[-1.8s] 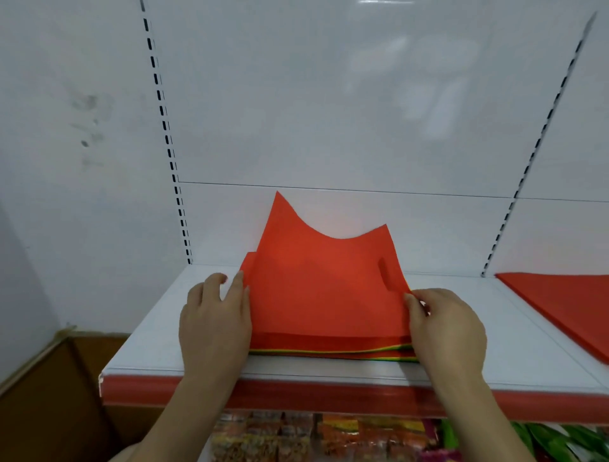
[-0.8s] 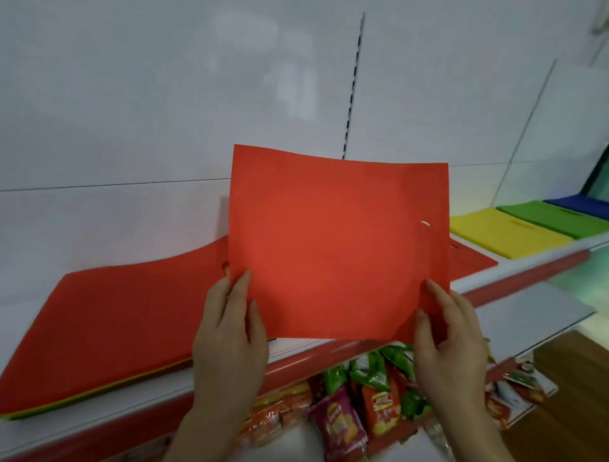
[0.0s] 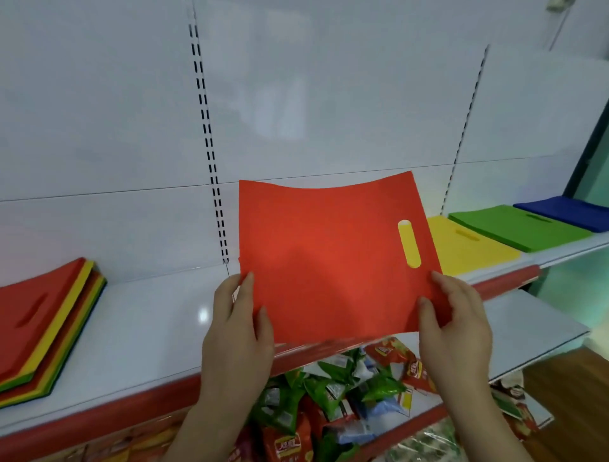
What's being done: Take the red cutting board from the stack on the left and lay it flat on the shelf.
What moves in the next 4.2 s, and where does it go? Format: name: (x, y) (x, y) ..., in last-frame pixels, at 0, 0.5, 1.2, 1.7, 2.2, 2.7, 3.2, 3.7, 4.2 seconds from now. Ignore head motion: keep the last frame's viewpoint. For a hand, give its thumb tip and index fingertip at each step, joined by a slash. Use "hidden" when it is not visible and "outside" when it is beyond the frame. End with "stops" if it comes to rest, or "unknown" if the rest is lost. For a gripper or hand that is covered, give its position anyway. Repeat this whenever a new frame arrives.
red cutting board sheet: (335, 259) (316, 267) (302, 283) (304, 284) (306, 271) stops
red cutting board sheet: (24, 314) (24, 314) (24, 314) (24, 314) (24, 314) (24, 314) (24, 314) (24, 314) (15, 342)
left hand: (263, 308)/(250, 271) (275, 287)/(257, 264) (274, 309)/(267, 309) (274, 300)/(266, 311) (271, 299)/(247, 286) (173, 385)/(135, 367) outside outside outside
right hand: (426, 297)/(435, 271) (393, 270)/(390, 253) (379, 268)/(380, 259) (377, 268)/(381, 273) (357, 271)/(354, 255) (284, 319)/(276, 290) (92, 390)/(108, 339) outside/(24, 290) (8, 324)/(46, 313)

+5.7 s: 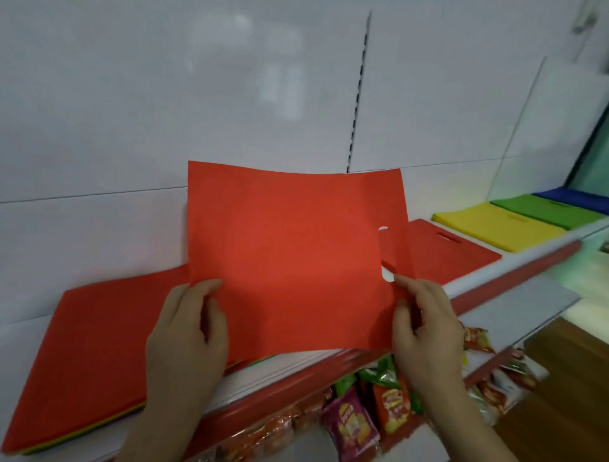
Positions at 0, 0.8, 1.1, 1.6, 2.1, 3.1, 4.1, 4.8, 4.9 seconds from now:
red cutting board sheet: (297, 260) (458, 249) (438, 235) (418, 244) (406, 258) (386, 249) stops
left hand: (210, 305)/(218, 280) (422, 278)/(413, 251) (416, 259)/(404, 232) (416, 253)/(394, 234) (412, 265)/(400, 271) (422, 260)/(398, 257) (330, 386)/(291, 372) (141, 364)/(92, 363) (124, 363)/(72, 365)
right hand: (406, 298)/(398, 276) (560, 273)/(555, 257) (527, 251)/(521, 236) (492, 240)/(482, 232) (474, 244)/(466, 238) (482, 239)/(472, 229) (412, 314)/(399, 284) (268, 291)/(262, 268) (260, 292)/(257, 270)

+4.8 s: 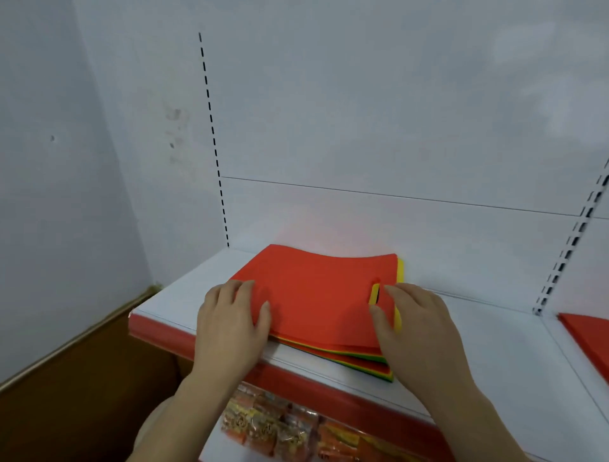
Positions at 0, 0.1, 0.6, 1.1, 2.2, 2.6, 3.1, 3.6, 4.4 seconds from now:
red cutting board sheet: (319, 295) (319, 295) (320, 296) (334, 287) outside outside outside outside (557, 369)
left hand: (265, 301)/(249, 286) (260, 296)/(243, 283) (244, 280)/(232, 283) (240, 276)/(243, 262) (476, 359)/(491, 323) outside outside outside outside
right hand: (375, 305)/(385, 283) (369, 302)/(382, 284) (373, 314)/(391, 307) (389, 311)/(391, 305) outside unknown

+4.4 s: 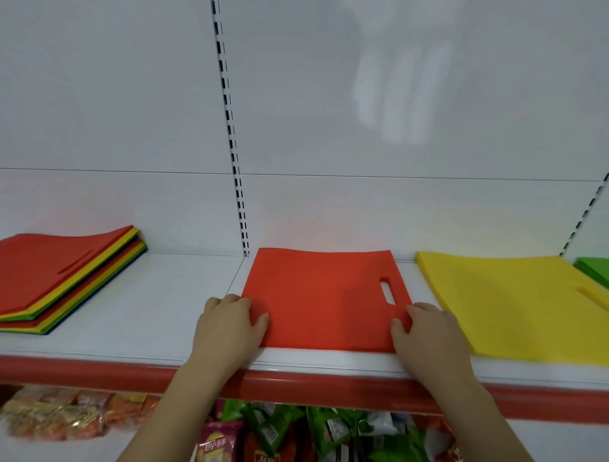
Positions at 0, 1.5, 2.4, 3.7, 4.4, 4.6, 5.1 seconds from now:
red cutting board sheet: (326, 295) (384, 272) (384, 272) (384, 272) (384, 272) (384, 272) hidden
red cutting board sheet: (40, 267) (40, 267) (40, 267) (39, 251) (67, 251) (101, 262) (234, 298)
left hand: (266, 307)/(251, 311) outside outside outside outside outside (77, 322)/(89, 288)
right hand: (399, 311)/(403, 324) (74, 362)/(110, 322) (24, 275)/(65, 263) (25, 272)/(38, 266) (19, 342)/(21, 298) (42, 381)/(51, 323) outside/(235, 413)

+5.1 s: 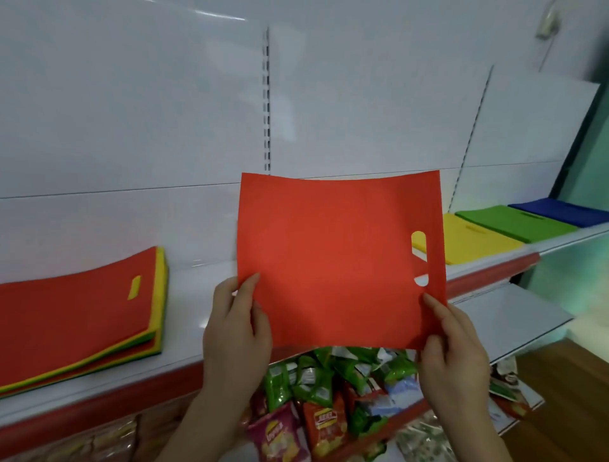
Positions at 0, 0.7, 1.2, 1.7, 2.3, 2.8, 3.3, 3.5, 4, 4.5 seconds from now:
red cutting board sheet: (341, 262) (355, 244) (342, 264) (337, 271) (335, 260) stops
red cutting board sheet: (62, 314) (62, 314) (62, 314) (62, 314) (62, 314) (62, 314) (62, 314) (62, 314) (62, 314) (107, 316)
left hand: (254, 304)/(256, 274) (326, 263)/(317, 245) (331, 275)/(310, 261) (330, 277)/(316, 285) (328, 273)/(316, 265) (285, 321)/(265, 305) (77, 436)/(44, 407) outside outside outside
right hand: (435, 333)/(424, 293) (443, 262)/(429, 242) (417, 259)/(409, 251) (412, 256)/(409, 252) (414, 255)/(411, 248) (367, 290)/(363, 272) (248, 356)/(248, 329) (193, 347)/(197, 318) (120, 304)/(138, 288) (127, 314)/(151, 291)

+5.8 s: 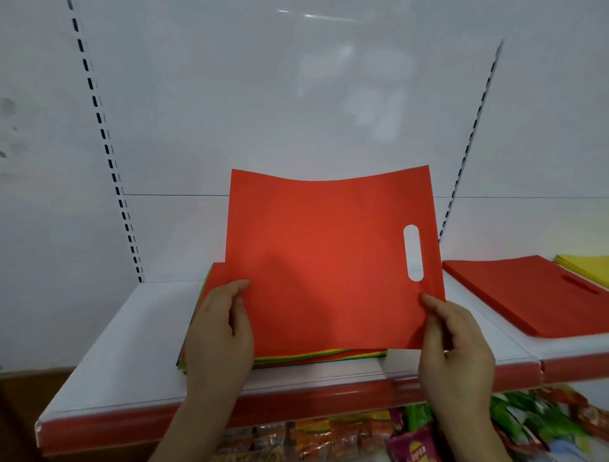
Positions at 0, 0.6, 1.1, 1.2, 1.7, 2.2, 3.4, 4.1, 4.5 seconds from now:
red cutting board sheet: (331, 263) (511, 299) outside outside (577, 276) (523, 297) (510, 290) stops
left hand: (237, 298)/(246, 279) (407, 322)/(415, 297) (600, 349)/(600, 322) (601, 339)/(599, 311) (542, 291)/(524, 270) (515, 311)/(494, 301) (535, 306)/(511, 293) (432, 372)/(396, 353) (300, 360)/(276, 344)
right hand: (434, 318)/(424, 294) outside outside outside outside outside outside (504, 349)/(486, 322) (411, 317)/(400, 295)

